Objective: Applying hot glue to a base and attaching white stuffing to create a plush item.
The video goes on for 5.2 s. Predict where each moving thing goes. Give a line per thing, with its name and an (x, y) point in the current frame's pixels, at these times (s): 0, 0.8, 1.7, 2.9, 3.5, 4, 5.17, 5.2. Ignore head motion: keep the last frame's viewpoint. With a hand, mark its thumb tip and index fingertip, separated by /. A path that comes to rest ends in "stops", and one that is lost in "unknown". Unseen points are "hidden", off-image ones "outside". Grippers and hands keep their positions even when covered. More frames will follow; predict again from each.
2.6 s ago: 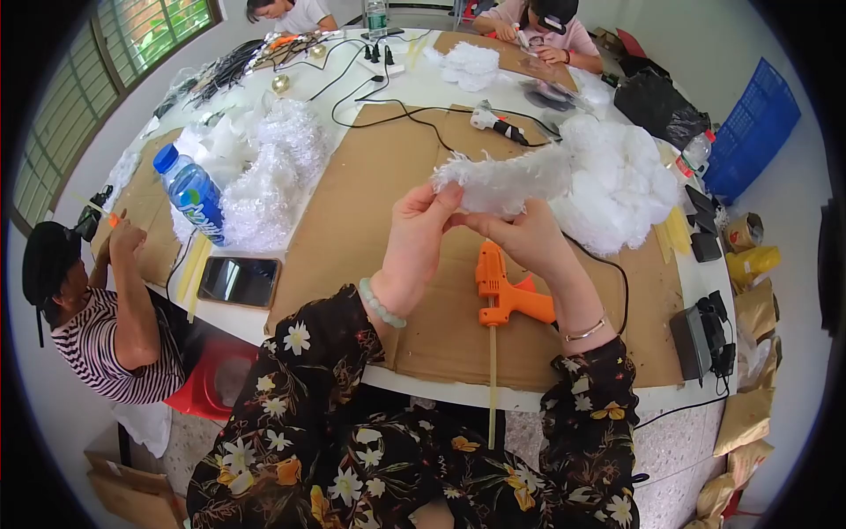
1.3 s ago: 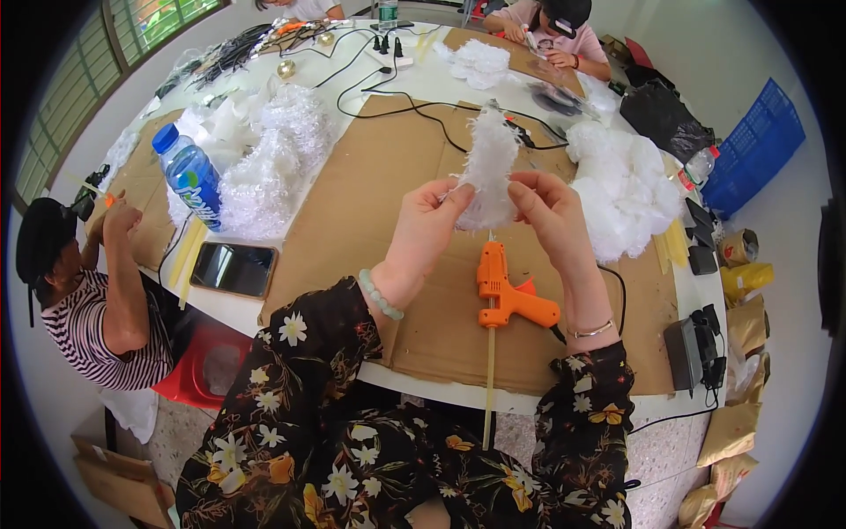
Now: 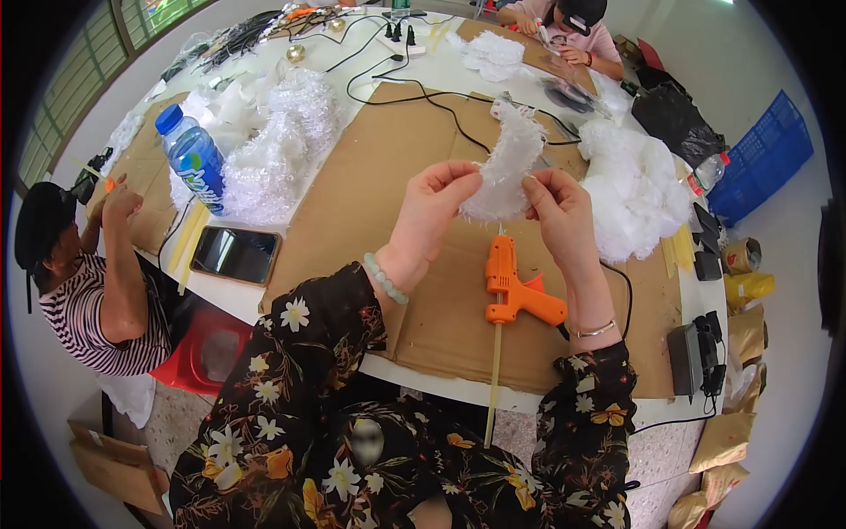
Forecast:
fuzzy white fabric piece: (506, 165) (510, 177) (533, 186) hidden hidden hidden hidden hidden
left hand: (477, 171)/(480, 171) (484, 189)/(485, 185) (502, 200)/(504, 176) (240, 130)/(242, 115) (239, 132)/(227, 141) (234, 144)/(222, 142) (409, 195)/(419, 199) (413, 196)/(422, 203)
right hand: (526, 180)/(523, 186) (522, 188)/(518, 185) (575, 163)/(570, 164) (547, 504)/(537, 482) (477, 483)/(494, 443) (502, 524)/(505, 514) outside/(429, 523) (482, 528)/outside

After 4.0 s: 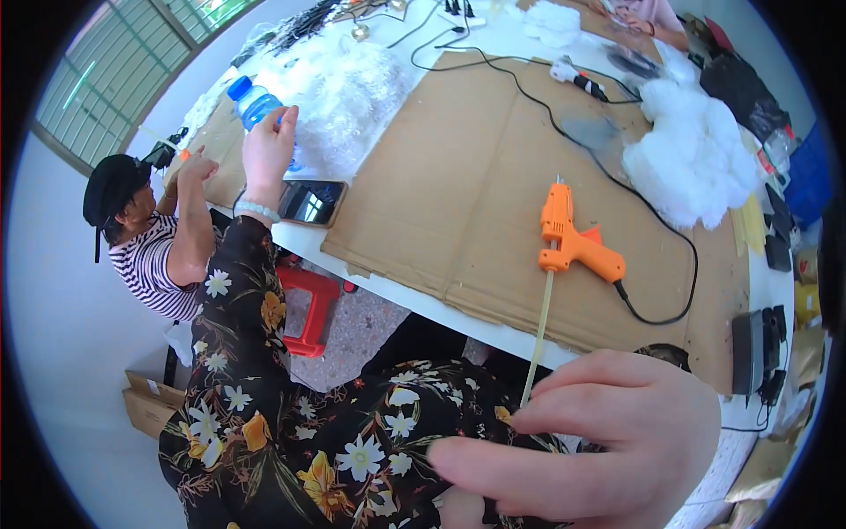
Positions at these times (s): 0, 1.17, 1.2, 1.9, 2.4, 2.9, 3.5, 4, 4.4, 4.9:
left hand: (295, 111)/(285, 111) (456, 144)/(467, 149) (459, 145)/(470, 152) (464, 151)/(469, 139) (482, 154)/(490, 136) (490, 161)/(498, 143) (496, 158)/(498, 133) (500, 163)/(504, 143) stops
right hand: (479, 490)/(475, 468) (430, 486)/(399, 465) (440, 478)/(399, 460) (486, 388)/(500, 367) (812, 268)/(814, 188) (729, 200)/(725, 195) (678, 164)/(678, 160) (672, 177)/(676, 179) (675, 184)/(679, 184) (683, 168)/(683, 170)

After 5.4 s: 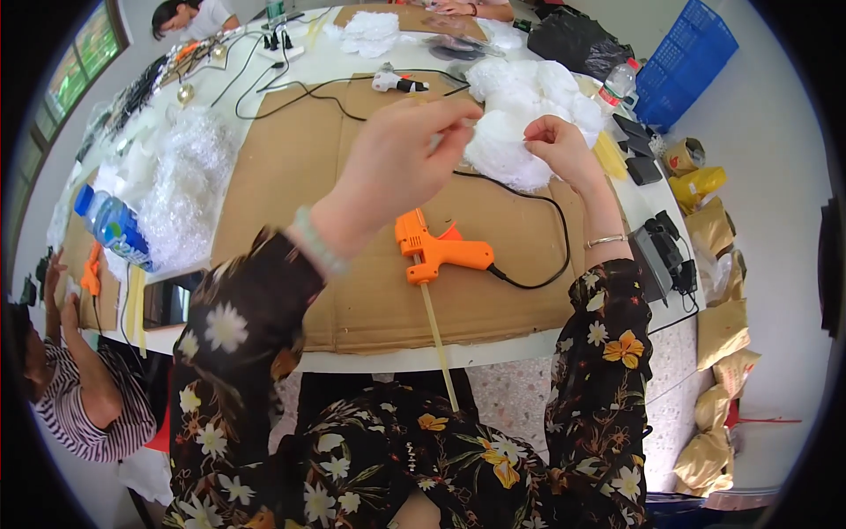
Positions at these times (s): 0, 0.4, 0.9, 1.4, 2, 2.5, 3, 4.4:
left hand: (462, 138)/(472, 119) (504, 142)/(502, 131) (499, 130)/(494, 125) (488, 134)/(479, 129) (505, 128)/(502, 118) (504, 126)/(496, 120) (501, 125)/(495, 119) (499, 93)/(496, 109)
right hand: (529, 145)/(529, 137) (512, 132)/(515, 127) (511, 145)/(517, 136) (540, 145)/(537, 138) (511, 138)/(512, 130) (533, 151)/(544, 139) (538, 150)/(540, 146) (533, 175)/(525, 156)

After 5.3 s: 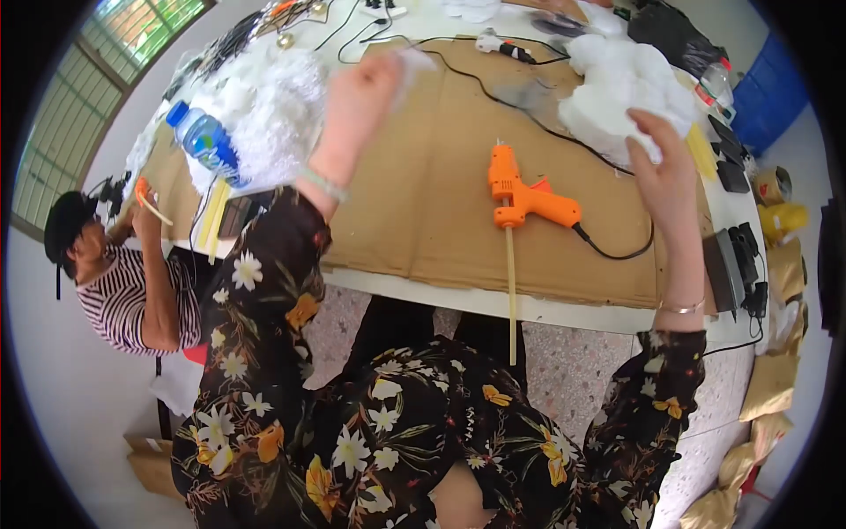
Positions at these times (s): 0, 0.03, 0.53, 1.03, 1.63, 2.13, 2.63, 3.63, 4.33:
orange hot glue gun: (520, 194) (520, 194) (520, 194) (529, 185) (668, 247) (655, 245) (632, 244) (560, 246) (583, 230)
white ribbed fabric cutout: (412, 66) (434, 92) (403, 180) (398, 170) (452, 196) (450, 199) (441, 207) (443, 204) (446, 211)
left hand: (387, 62)/(388, 57) (402, 101)/(401, 89) (374, 196)/(375, 177) (434, 175)/(433, 170) (418, 215)/(419, 193) (418, 232)/(424, 219) (393, 186)/(388, 170) (469, 267)/(489, 211) (443, 135)/(443, 105)
right hand: (635, 139)/(635, 105) (621, 153)/(619, 119) (553, 215)/(536, 175) (563, 210)/(553, 176) (663, 286)/(658, 222) (646, 258)/(635, 224) (637, 251)/(612, 236) (582, 269)/(583, 232) (610, 242)/(600, 201)

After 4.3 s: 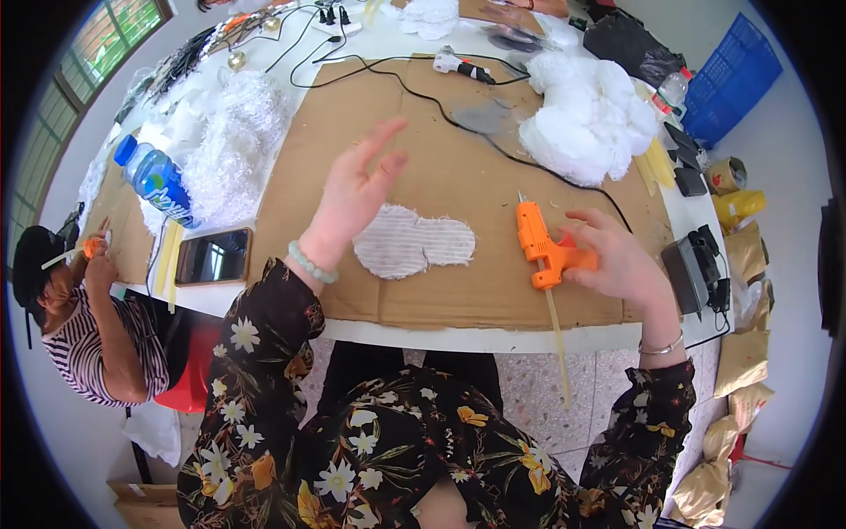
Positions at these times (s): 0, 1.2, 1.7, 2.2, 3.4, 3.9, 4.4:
clear plastic cutout: (484, 116) (448, 123) (408, 133) (412, 195) (431, 237) stops
left hand: (411, 166)/(409, 132) (424, 185)/(401, 149) (354, 142)/(349, 136) (379, 151)/(388, 143) (387, 204)/(388, 205) stops
right hand: (578, 264)/(568, 225) (463, 110)/(464, 124) (430, 103)/(429, 105) (448, 176)/(447, 179) (521, 261)/(492, 249) (511, 261)/(480, 250) (502, 255)/(470, 249)

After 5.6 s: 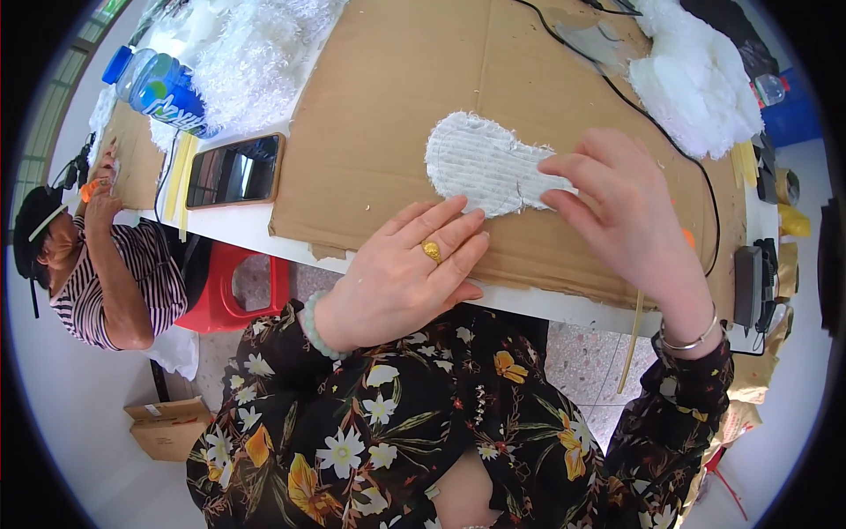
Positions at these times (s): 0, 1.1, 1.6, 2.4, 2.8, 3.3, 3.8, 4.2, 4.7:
left hand: (465, 290)/(484, 239) (472, 288)/(486, 247) (467, 287)/(487, 250) (446, 245)/(453, 195) (509, 197)/(521, 173) (518, 189)/(535, 167) (517, 194)/(530, 178) (514, 185)/(522, 174) (462, 250)/(472, 202)
right hand: (563, 197)/(555, 168) (517, 201)/(515, 177) (599, 174)/(590, 151) (580, 240)/(575, 187) (588, 239)/(583, 197) (585, 237)/(579, 199) (585, 236)/(579, 199) (574, 227)/(565, 192) (574, 227)/(563, 192)

